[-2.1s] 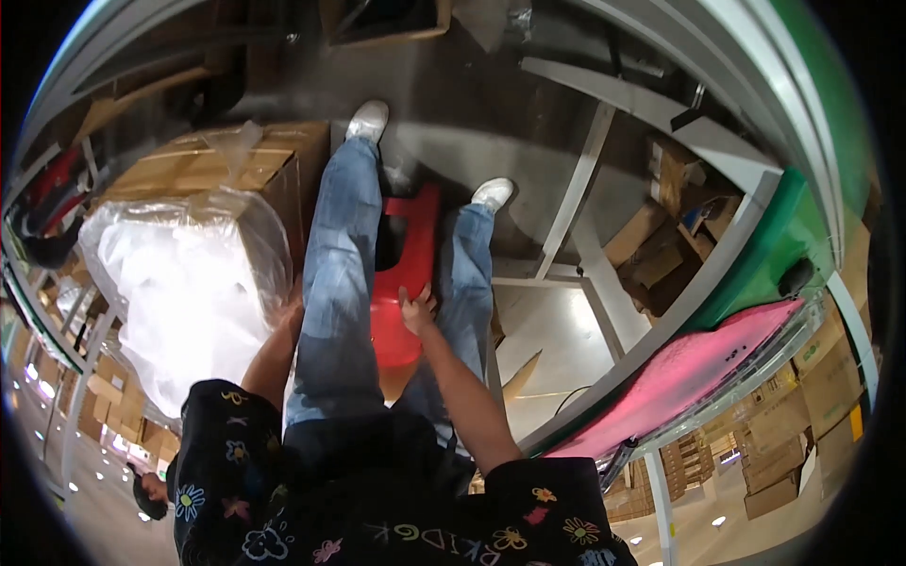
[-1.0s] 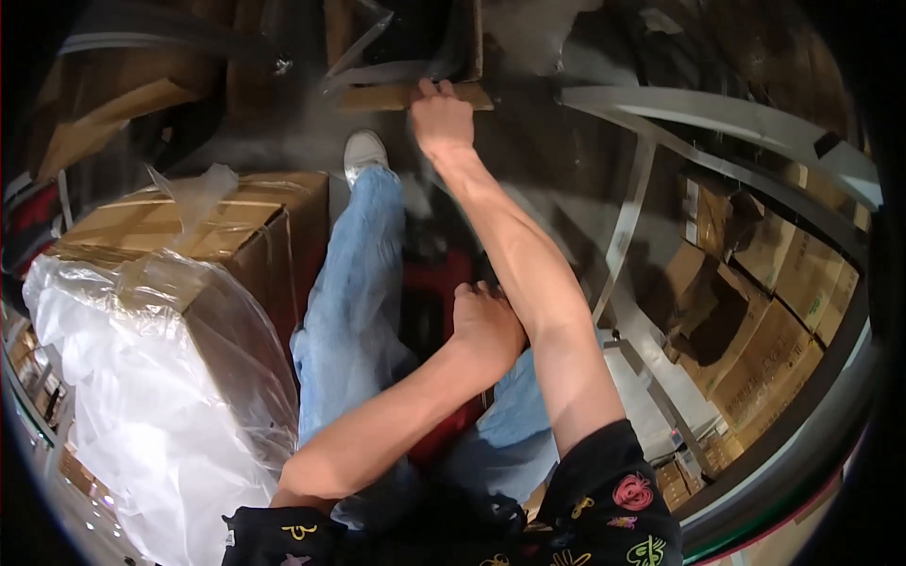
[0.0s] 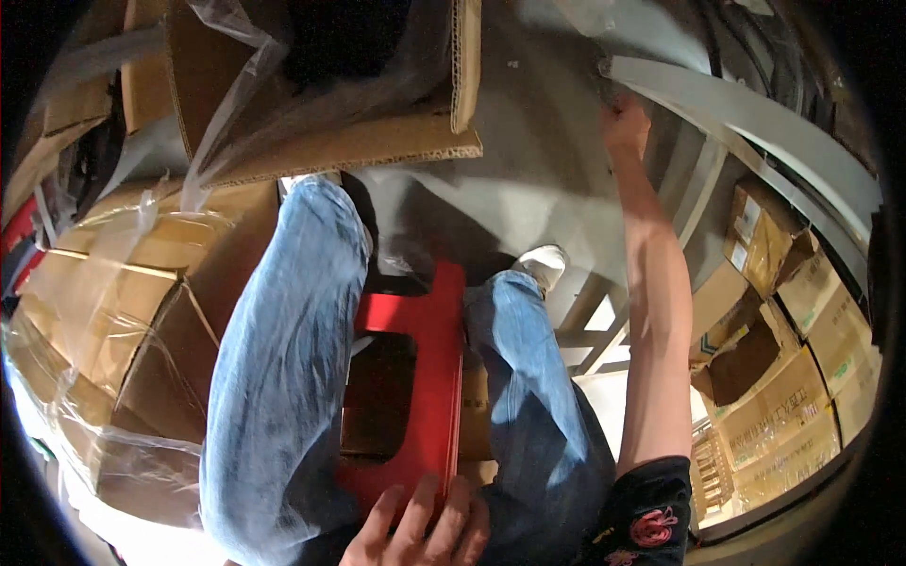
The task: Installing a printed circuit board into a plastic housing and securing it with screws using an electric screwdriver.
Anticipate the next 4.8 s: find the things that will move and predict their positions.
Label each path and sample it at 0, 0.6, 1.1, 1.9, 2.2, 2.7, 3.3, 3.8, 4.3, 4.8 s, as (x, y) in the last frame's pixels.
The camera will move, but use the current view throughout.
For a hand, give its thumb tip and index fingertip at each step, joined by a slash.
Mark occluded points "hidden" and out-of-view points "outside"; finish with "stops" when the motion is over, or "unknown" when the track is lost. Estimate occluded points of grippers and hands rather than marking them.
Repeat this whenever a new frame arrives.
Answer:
small open cardboard box with plastic liner: (333, 78) (333, 78) (394, 26) (384, 36) outside stops
small handful of black screws: hidden hidden hidden hidden outside (246, 29) hidden hidden hidden hidden
left hand: (466, 557)/(477, 502) (484, 545)/(485, 510) (446, 525)/(439, 499) (467, 558)/(468, 526) (448, 547)/(453, 503) (21, 319)/(34, 206) unknown
right hand: (609, 108)/(615, 100) (429, 8)/outside (331, 25)/(328, 3) (339, 74)/(358, 76) outside/(389, 7) outside unknown

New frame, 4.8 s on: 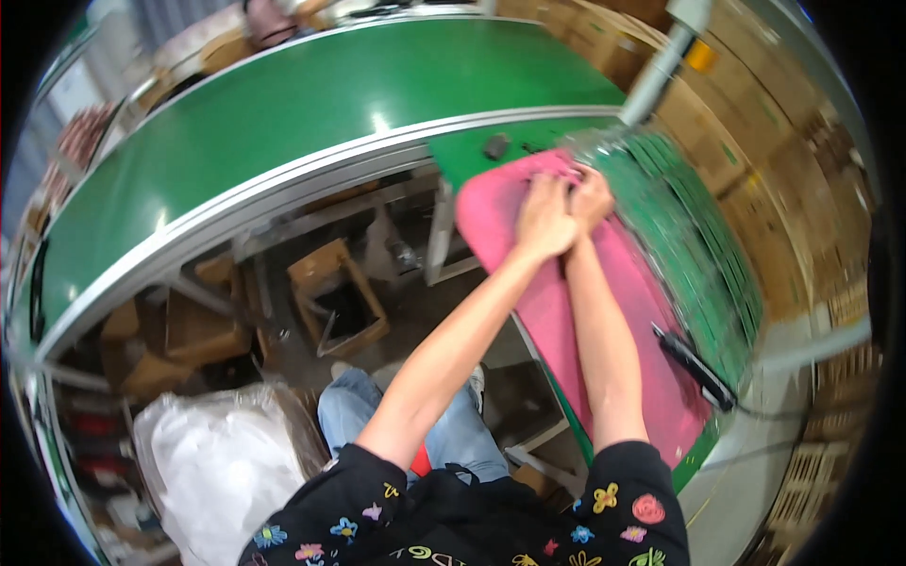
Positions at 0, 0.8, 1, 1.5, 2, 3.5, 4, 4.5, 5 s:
large handful of black screws: hidden hidden hidden hidden hidden (359, 325) (343, 311) (333, 297) (340, 314)
left hand: (568, 204)/(558, 177) (304, 397)/(303, 390) (311, 363)/(312, 352) (350, 308)/(352, 308) (326, 307)/(320, 299) (344, 315)/(351, 318) (328, 301)/(337, 301) (318, 287)/(326, 287) (322, 305)/(329, 304)
right hand: (586, 170)/(575, 162) (459, 56)/(461, 40) (331, 209)/(323, 201) (349, 308)/(348, 302) (332, 302)/(331, 292) (361, 313)/(358, 318) (347, 297)/(341, 302) (337, 283)/(331, 287) (343, 298)/(338, 302)

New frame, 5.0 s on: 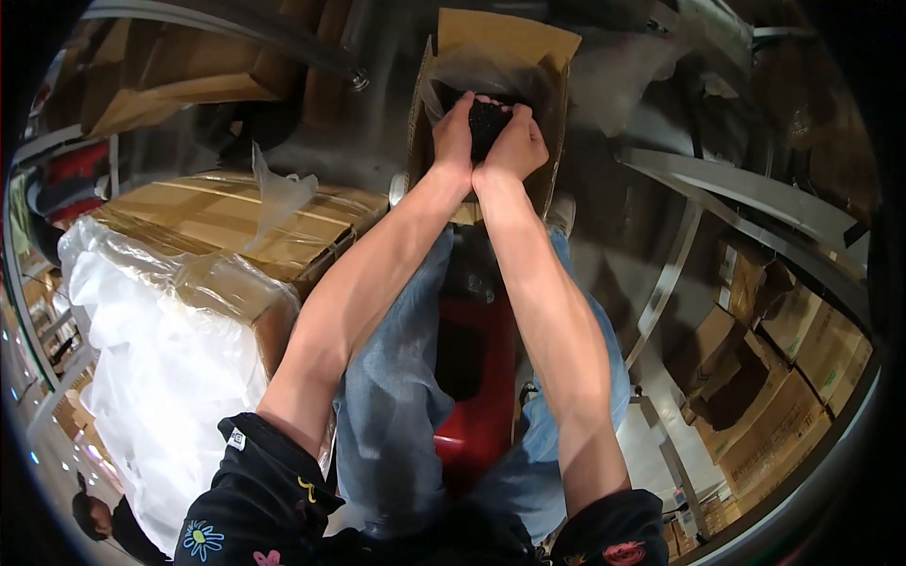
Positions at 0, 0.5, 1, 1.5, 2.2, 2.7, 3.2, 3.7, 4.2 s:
large handful of black screws: (487, 127) (495, 104) (697, 21) hidden hidden hidden hidden hidden hidden
left hand: (466, 94)/(483, 100) (477, 59)/(496, 69) unknown
right hand: (517, 109)/(504, 111) (539, 83)/(524, 82) (795, 42)/(767, 16) unknown

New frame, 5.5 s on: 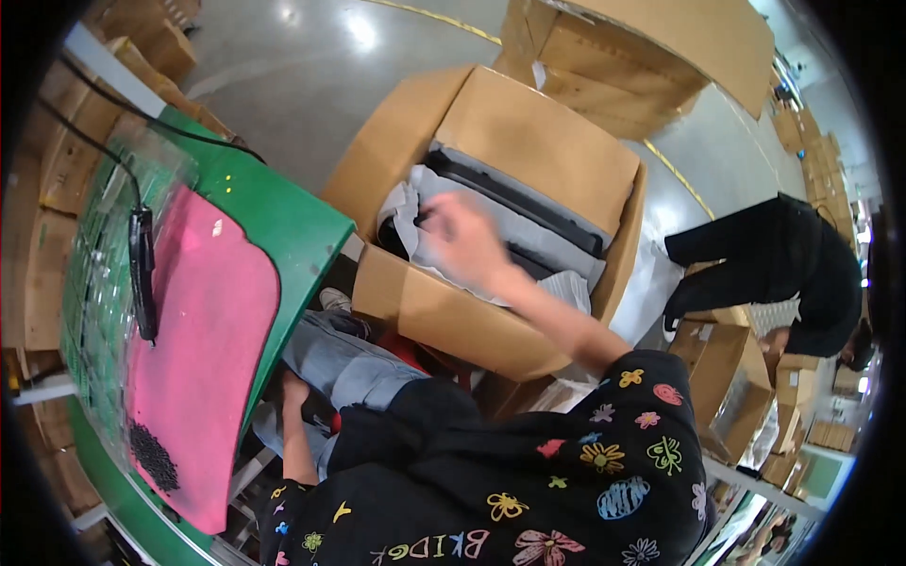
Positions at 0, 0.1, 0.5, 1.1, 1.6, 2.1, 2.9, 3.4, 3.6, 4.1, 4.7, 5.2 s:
glossy black plastic housing: (512, 258) (512, 258) (475, 257) (598, 331) outside (143, 445) (140, 439) (179, 432) (189, 416) (210, 402) stops
green printed circuit board: hidden hidden hidden hidden hidden hidden hidden (117, 274) (128, 273) (95, 373) (148, 403) (203, 413)
left hand: (301, 376)/(298, 373) (299, 371)/(298, 372) (307, 347)/(299, 344) (327, 394)/(317, 378) (211, 509)/(213, 476) outside unknown
right hand: (433, 243)/(437, 222) (509, 247)/(517, 225) (495, 266)/(503, 246) (681, 141)/(672, 143) (299, 399)/(226, 395) (262, 355)/(218, 366) (207, 374)/(180, 376) (107, 288)/(89, 279) (113, 281)/(102, 267) (92, 361)/(78, 369) (121, 369)/(111, 364) (227, 413)/(178, 378)

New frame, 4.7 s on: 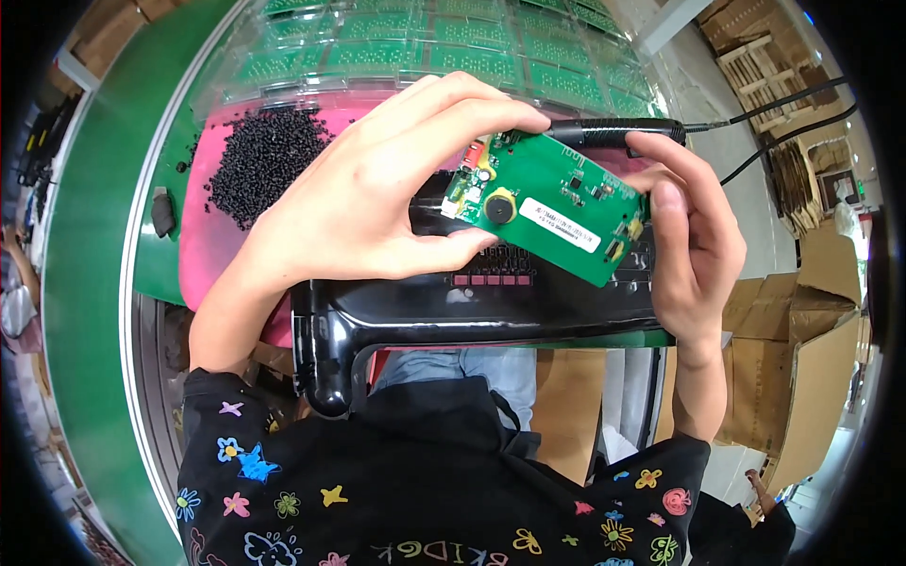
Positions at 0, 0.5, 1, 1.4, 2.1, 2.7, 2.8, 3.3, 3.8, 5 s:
green printed circuit board: (546, 205) (502, 276) (490, 263) stops
black corded electric screwdriver: (602, 134) (602, 134) (602, 134) (602, 134) (602, 134) (606, 125) (602, 100) (636, 132) (684, 242) (667, 237)
pinch of small black screws: hidden hidden hidden hidden hidden hidden (328, 146) (431, 138) (486, 194) (508, 214)
left hand: (475, 223)/(535, 117) (438, 300)/(468, 222) (427, 297)/(449, 224) (431, 300)/(454, 224) (431, 300)/(456, 216) (315, 157)/(324, 132) (310, 149)/(320, 132) (415, 142)/(416, 127) (465, 201)/(467, 171) (493, 233)/(502, 186)
right hand: (650, 186)/(635, 149) (552, 328)/(577, 244) (538, 295)/(546, 229) unknown

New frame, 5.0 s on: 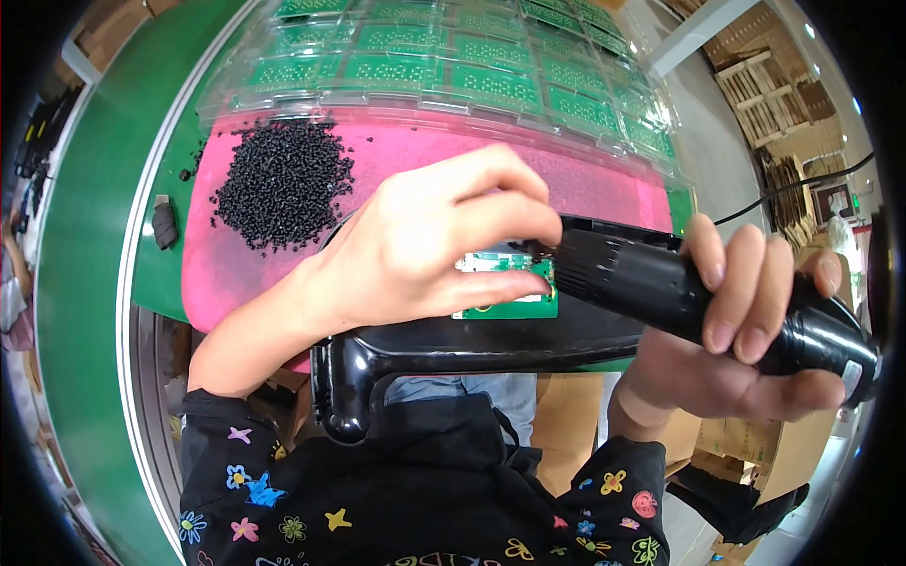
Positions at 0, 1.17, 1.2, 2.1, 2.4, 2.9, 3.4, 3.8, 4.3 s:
glossy black plastic housing: (503, 300) (503, 300) (503, 300) (503, 300) (503, 300) (503, 300) (496, 297) (484, 293) (486, 298)
black corded electric screwdriver: (701, 301) (679, 272) (677, 272) (656, 250) (668, 266) (657, 323) (611, 260) (582, 243) (625, 288)
pinch of small black screws: (541, 255) hidden hidden hidden hidden (521, 282) hidden hidden hidden
left hand: (524, 272)/(538, 228) (481, 315)/(470, 289) (480, 317)/(470, 290) (449, 298)/(458, 286) (470, 298)/(468, 284) (503, 289)/(494, 267) (482, 196)/(468, 186) (472, 199)/(458, 176) (479, 246)/(475, 223)
right hand: (829, 425)/(831, 279) (720, 280)/(701, 206) (719, 282)/(700, 206) (699, 253)/(663, 196) (702, 271)/(662, 202) (778, 446)/(788, 346) (725, 284)/(643, 196) (631, 239)/(573, 190) (771, 329)/(713, 235)

